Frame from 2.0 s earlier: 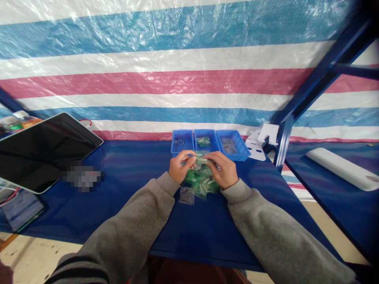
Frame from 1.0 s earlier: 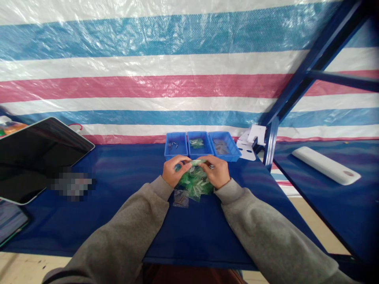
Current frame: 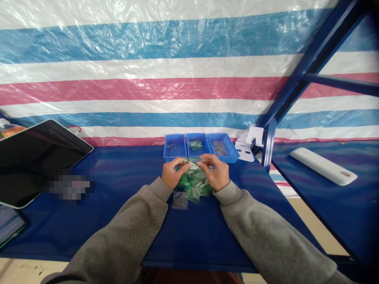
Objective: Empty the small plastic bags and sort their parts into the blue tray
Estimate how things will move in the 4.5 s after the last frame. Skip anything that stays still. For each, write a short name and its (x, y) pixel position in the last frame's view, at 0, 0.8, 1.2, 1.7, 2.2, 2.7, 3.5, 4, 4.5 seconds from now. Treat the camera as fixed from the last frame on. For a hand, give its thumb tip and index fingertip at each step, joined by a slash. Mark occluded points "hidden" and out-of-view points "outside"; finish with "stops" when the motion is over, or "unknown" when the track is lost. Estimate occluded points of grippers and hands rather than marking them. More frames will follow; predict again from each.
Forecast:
small clear bag of green parts: (193, 165) (190, 165) (192, 164) (193, 165) (193, 168) (192, 160) (196, 148) stops
left hand: (190, 166)/(188, 163) (187, 161)/(183, 155) (189, 165)/(188, 163) (190, 167)/(189, 163) (188, 166)/(190, 164) (179, 158)/(178, 152) (186, 210)/(189, 174) (195, 194)/(194, 170) (195, 193)/(192, 169)
right hand: (199, 164)/(200, 159) (200, 166)/(194, 159) (199, 165)/(196, 167) (199, 164)/(197, 162) (199, 165)/(197, 164) (202, 159)/(200, 155) (207, 197)/(207, 167) (199, 192)/(202, 166) (206, 178)/(206, 162)

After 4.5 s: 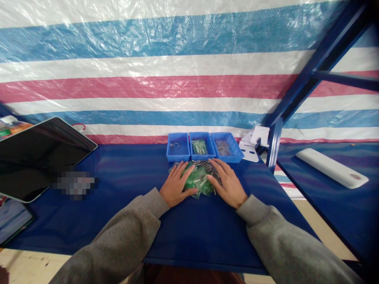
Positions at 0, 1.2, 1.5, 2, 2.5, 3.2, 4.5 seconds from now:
left hand: (198, 192)/(196, 167) (193, 163)/(195, 160) (192, 163)/(193, 163) (191, 163)/(192, 166) (193, 165)/(194, 162) stops
right hand: (210, 177)/(210, 161) (202, 160)/(201, 160) (200, 161)/(200, 164) (199, 164)/(198, 166) (200, 164)/(197, 163) (204, 162)/(200, 159) (200, 166)/(197, 165)

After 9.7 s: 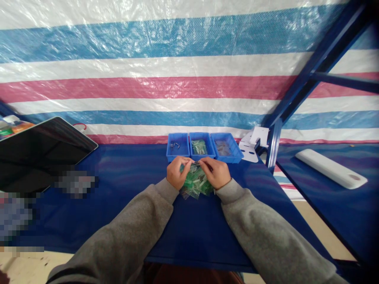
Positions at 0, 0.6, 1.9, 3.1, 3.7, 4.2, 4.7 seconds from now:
left hand: (191, 164)/(191, 165) (193, 165)/(192, 159) (191, 164)/(193, 158) (196, 167)/(190, 166) (187, 154)/(188, 154) (193, 162)/(192, 161) (193, 162)/(192, 164)
right hand: (200, 164)/(199, 164) (197, 169)/(193, 167) (198, 167)/(195, 164) (202, 163)/(199, 163) (201, 162)/(199, 156) (200, 163)/(201, 164) (202, 162)/(202, 162)

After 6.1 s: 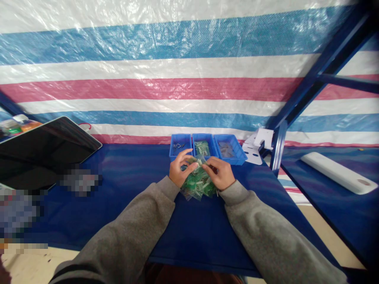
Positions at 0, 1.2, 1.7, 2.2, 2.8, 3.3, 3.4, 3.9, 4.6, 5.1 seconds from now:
small clear bag of green parts: (198, 166) (197, 162) (198, 163) (198, 163) (199, 162) (198, 163) (200, 166) (199, 164) (202, 147) (202, 147)
left hand: (198, 165)/(194, 153) (196, 164)/(195, 163) (197, 165)/(196, 164) (199, 167)/(196, 169) (195, 164)/(194, 171) (193, 163)/(194, 155) (198, 166)/(196, 160) (195, 164)/(192, 155) (189, 160)/(190, 160) (190, 161)/(192, 161)
right hand: (203, 166)/(206, 172) (201, 167)/(203, 170) (202, 166)/(201, 166) (204, 164)/(203, 163) (210, 162)/(205, 156) (209, 164)/(207, 164) (207, 164)/(207, 167) (208, 162)/(202, 158) (216, 154)/(224, 141) (206, 167)/(202, 164)

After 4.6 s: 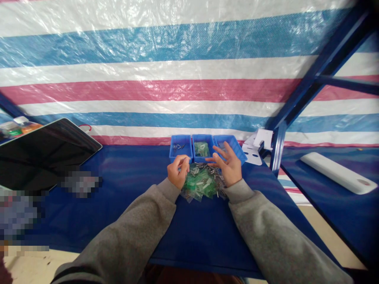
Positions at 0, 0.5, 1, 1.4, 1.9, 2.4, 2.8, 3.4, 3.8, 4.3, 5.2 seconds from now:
bunch of small metal hex keys: hidden (183, 167) (183, 168) (183, 168) (184, 166) (191, 166) (195, 164) (196, 164) (197, 165) (196, 164) (195, 167)
left hand: (189, 161)/(190, 161) (190, 162)/(192, 162) (191, 162)/(193, 162) (191, 162)/(193, 161) (191, 161)/(193, 161) (197, 165)/(198, 165) (195, 164)/(196, 166) (195, 164)/(196, 165) (196, 165)/(197, 165) (193, 163)/(197, 160) (195, 165)/(195, 158)
right hand: (216, 155)/(224, 142) (206, 168)/(202, 165) (205, 167)/(203, 168) (204, 167)/(203, 167) (205, 164)/(204, 165) (204, 165)/(201, 164) (206, 163)/(203, 164) (206, 164)/(203, 164) (205, 165)/(203, 167) (205, 164)/(203, 167) (201, 170)/(198, 166)

